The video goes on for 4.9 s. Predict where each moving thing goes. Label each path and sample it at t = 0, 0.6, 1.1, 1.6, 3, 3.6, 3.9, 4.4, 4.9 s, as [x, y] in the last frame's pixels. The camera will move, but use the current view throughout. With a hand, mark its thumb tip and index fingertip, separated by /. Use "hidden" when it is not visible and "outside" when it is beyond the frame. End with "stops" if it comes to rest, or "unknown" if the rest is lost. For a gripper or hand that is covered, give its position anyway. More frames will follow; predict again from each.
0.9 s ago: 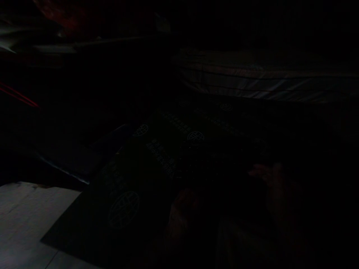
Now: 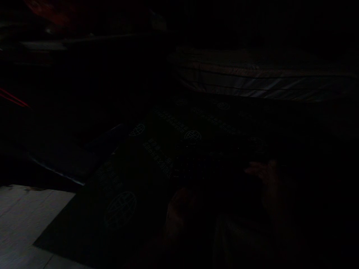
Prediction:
left hand: [201, 205]/[203, 196] [202, 204]/[204, 196] [200, 205]/[203, 197] [200, 204]/[202, 196] [202, 207]/[202, 197] [198, 215]/[201, 204] [198, 214]/[202, 206] [198, 217]/[200, 209] [196, 218]/[201, 208]

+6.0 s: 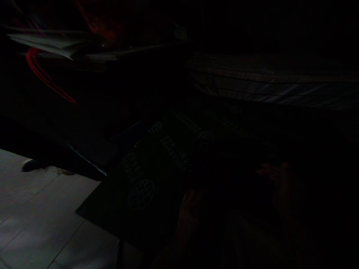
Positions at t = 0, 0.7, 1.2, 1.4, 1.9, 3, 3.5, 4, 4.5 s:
left hand: [209, 204]/[211, 196] [212, 205]/[212, 197] [208, 205]/[211, 196] [204, 201]/[211, 195] [204, 202]/[210, 195] [210, 205]/[211, 196] [216, 203]/[213, 190] stops
right hand: [285, 163]/[262, 170] [285, 163]/[262, 171] [287, 162]/[264, 169] [287, 162]/[264, 169] [297, 163]/[267, 166] [285, 166]/[259, 172] [232, 178]/[233, 189] [216, 188]/[213, 178] unknown

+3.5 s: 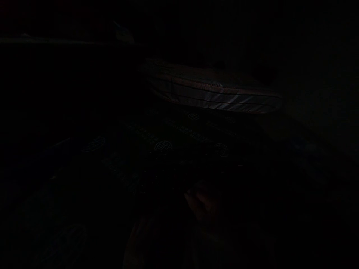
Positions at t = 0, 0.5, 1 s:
right hand: [187, 195]/[191, 205] [173, 211]/[170, 199] unknown

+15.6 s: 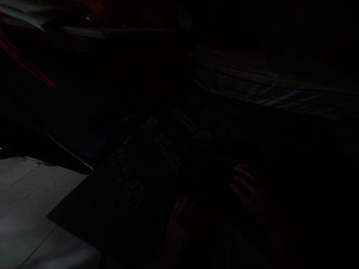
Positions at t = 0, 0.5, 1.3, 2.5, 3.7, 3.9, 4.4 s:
left hand: [196, 216]/[206, 209] [202, 217]/[207, 209] [204, 216]/[210, 204] [223, 213]/[225, 200] [222, 210]/[226, 198] [222, 210]/[225, 195] [221, 213]/[225, 198]
right hand: [233, 183]/[231, 179] [227, 187]/[224, 184] [228, 185]/[223, 184] [230, 187]/[223, 184] [230, 186]/[223, 186] [231, 186]/[222, 183] [230, 192]/[220, 184]

